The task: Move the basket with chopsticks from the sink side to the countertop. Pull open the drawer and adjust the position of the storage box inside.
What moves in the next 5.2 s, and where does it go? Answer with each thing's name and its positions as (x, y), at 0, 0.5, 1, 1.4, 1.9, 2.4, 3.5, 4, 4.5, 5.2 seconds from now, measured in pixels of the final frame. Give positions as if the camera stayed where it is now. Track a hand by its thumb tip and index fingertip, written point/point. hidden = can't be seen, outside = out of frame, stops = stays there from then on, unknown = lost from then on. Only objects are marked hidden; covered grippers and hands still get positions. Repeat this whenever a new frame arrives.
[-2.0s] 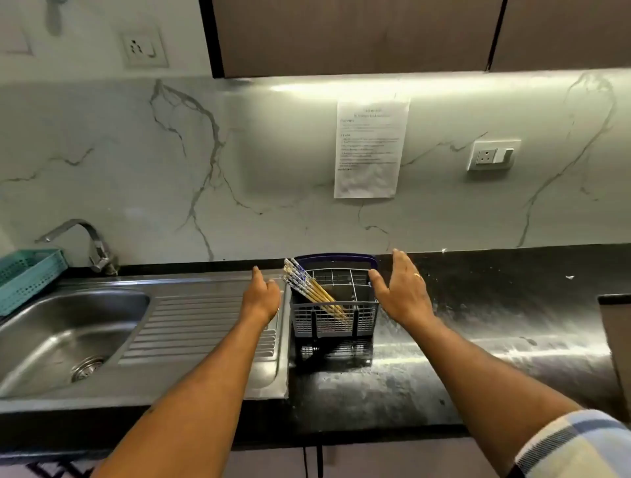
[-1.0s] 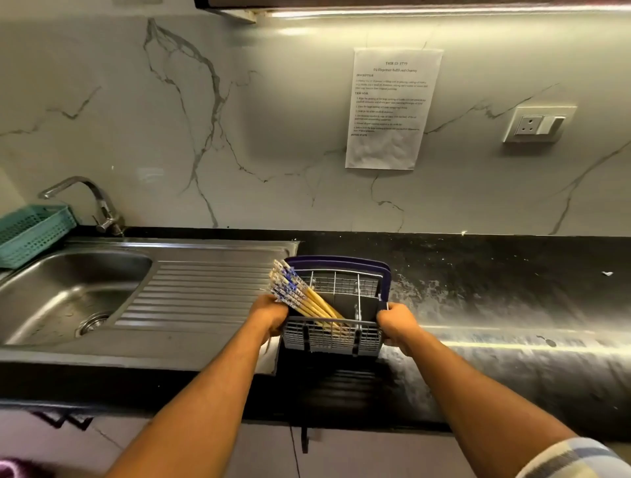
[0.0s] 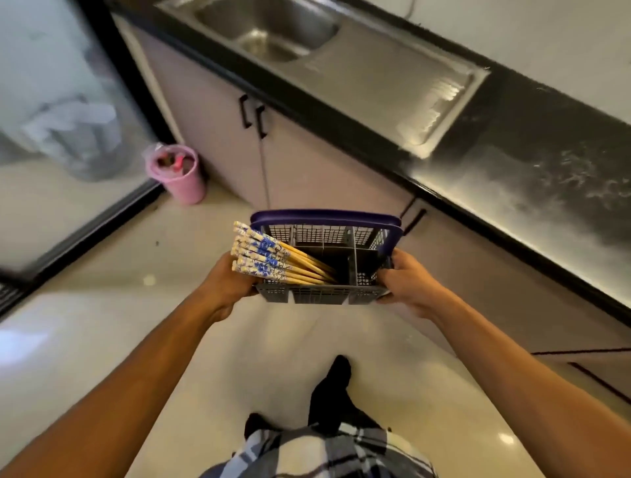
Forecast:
gray cutlery basket with purple handle: (323, 262) (96, 399) outside outside hidden hidden hidden hidden hidden hidden
left hand: (266, 266)/(276, 258) outside/(3, 475) outside unknown
right hand: (368, 274)/(364, 255) (137, 383)/(124, 363) outside outside unknown

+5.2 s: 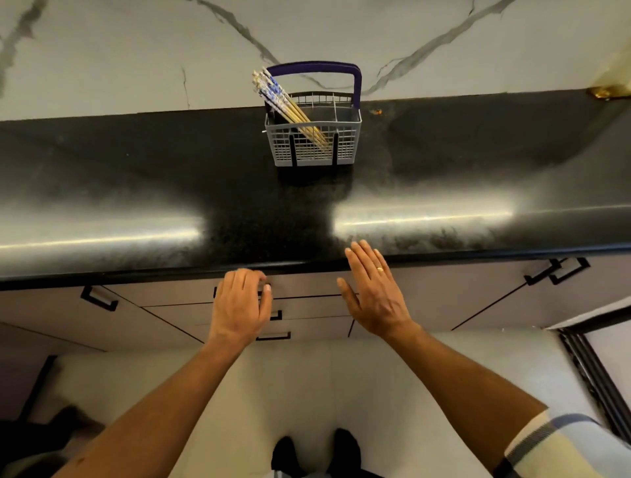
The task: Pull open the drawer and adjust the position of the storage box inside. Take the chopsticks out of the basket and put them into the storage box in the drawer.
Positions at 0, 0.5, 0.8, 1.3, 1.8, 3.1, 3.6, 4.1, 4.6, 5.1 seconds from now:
drawer with black handle: (232, 288) (240, 287) (241, 288) (232, 298) (228, 335) (231, 326) stops
white hinged storage box: hidden hidden hidden hidden (303, 317) (302, 340) (308, 338) (265, 254) stops
left hand: (267, 287)/(261, 282) (260, 293)/(259, 285) (258, 302)/(262, 283) (253, 320)/(262, 304) (253, 412)/(257, 409) (267, 356)/(261, 330) (260, 372)/(264, 340) (257, 192)/(256, 181) (255, 105)/(259, 108) (267, 96)/(272, 102)
right hand: (342, 279)/(349, 249) (341, 294)/(335, 279) (336, 292)/(332, 277) (338, 308)/(338, 285) (344, 384)/(341, 362) (355, 343)/(362, 346) (361, 348)/(358, 350) (315, 186)/(313, 185) (278, 93)/(281, 88) (273, 96)/(275, 94)

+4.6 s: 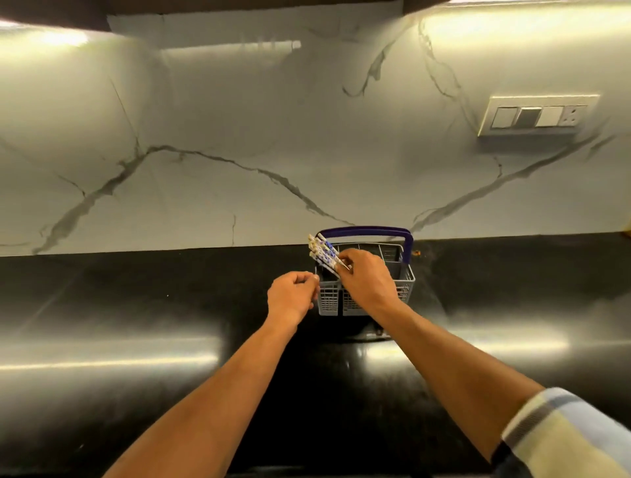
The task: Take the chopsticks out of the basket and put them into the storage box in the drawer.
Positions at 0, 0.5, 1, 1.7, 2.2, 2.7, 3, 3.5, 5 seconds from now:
pair of wooden chopsticks with blue-white tops: hidden (328, 253) (345, 240) (361, 241) (377, 262) (375, 345) outside outside outside
left hand: (314, 276)/(319, 281) (325, 264)/(329, 269) (323, 230)/(326, 229) (378, 161)/(381, 133) (374, 165)/(383, 149) (364, 243)/(371, 231) (374, 391)/(379, 380) outside outside
right hand: (337, 263)/(338, 256) (329, 261)/(330, 257) (332, 224)/(334, 221) (362, 188)/(357, 187) (373, 212)/(366, 214) (375, 365)/(369, 365) outside outside outside

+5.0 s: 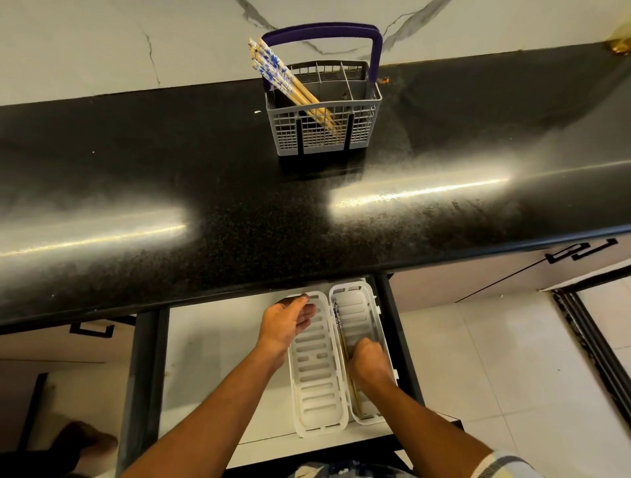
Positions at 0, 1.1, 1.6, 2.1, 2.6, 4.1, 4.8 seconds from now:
pair of wooden chopsticks with blue-white tops: hidden hidden hidden hidden (295, 83) (356, 100) (356, 240)
left hand: (303, 299)/(310, 300) (306, 288)/(312, 289) (277, 144)/(283, 140) (268, 79)/(277, 92) (260, 112)/(270, 119) outside (350, 165)/(354, 146)
right hand: (354, 358)/(352, 361) (348, 340)/(350, 348) (340, 166)/(340, 181) (295, 59)/(293, 61) (281, 68)/(283, 73) (349, 64)/(343, 78) (361, 271)/(354, 272)

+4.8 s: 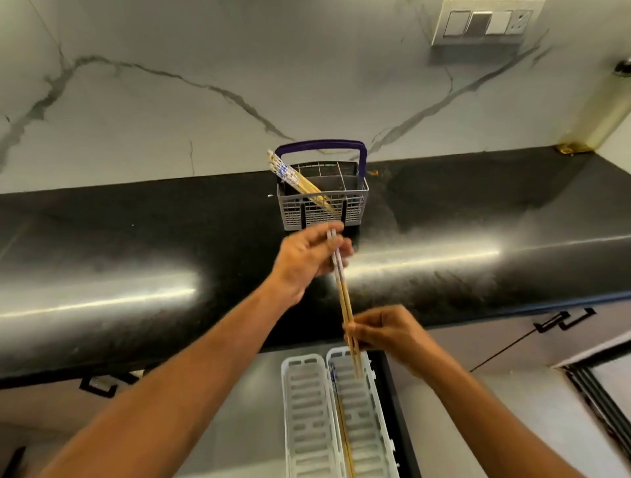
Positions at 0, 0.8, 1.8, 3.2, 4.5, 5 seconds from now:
pair of wooden chopsticks with blue-white tops: (345, 301) (357, 417) (347, 423) (346, 421) hidden hidden
left hand: (338, 240)/(342, 227) (320, 362)/(319, 357) (307, 359)/(306, 352) (301, 359)/(305, 357) (271, 156)/(267, 152) (272, 157)/(273, 153)
right hand: (350, 329)/(345, 329) (358, 439)/(367, 455) (365, 426)/(362, 425) (356, 420)/(354, 421) (294, 166)/(291, 166) (290, 167)/(286, 166)

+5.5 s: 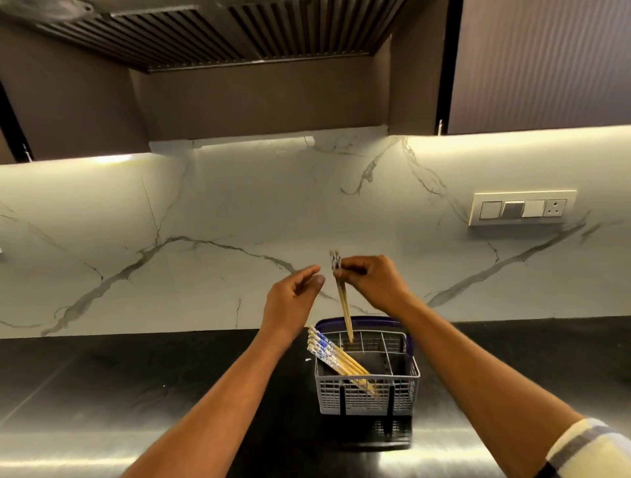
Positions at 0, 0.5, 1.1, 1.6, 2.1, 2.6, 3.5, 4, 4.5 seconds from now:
pair of wooden chopsticks with blue-white tops: (343, 297) (377, 342) outside outside outside outside outside outside outside
left hand: (326, 276)/(322, 263) (377, 260)/(377, 235) (339, 430)/(347, 410) outside outside outside outside outside outside
right hand: (337, 270)/(335, 265) (369, 286)/(364, 288) outside outside outside outside outside outside outside

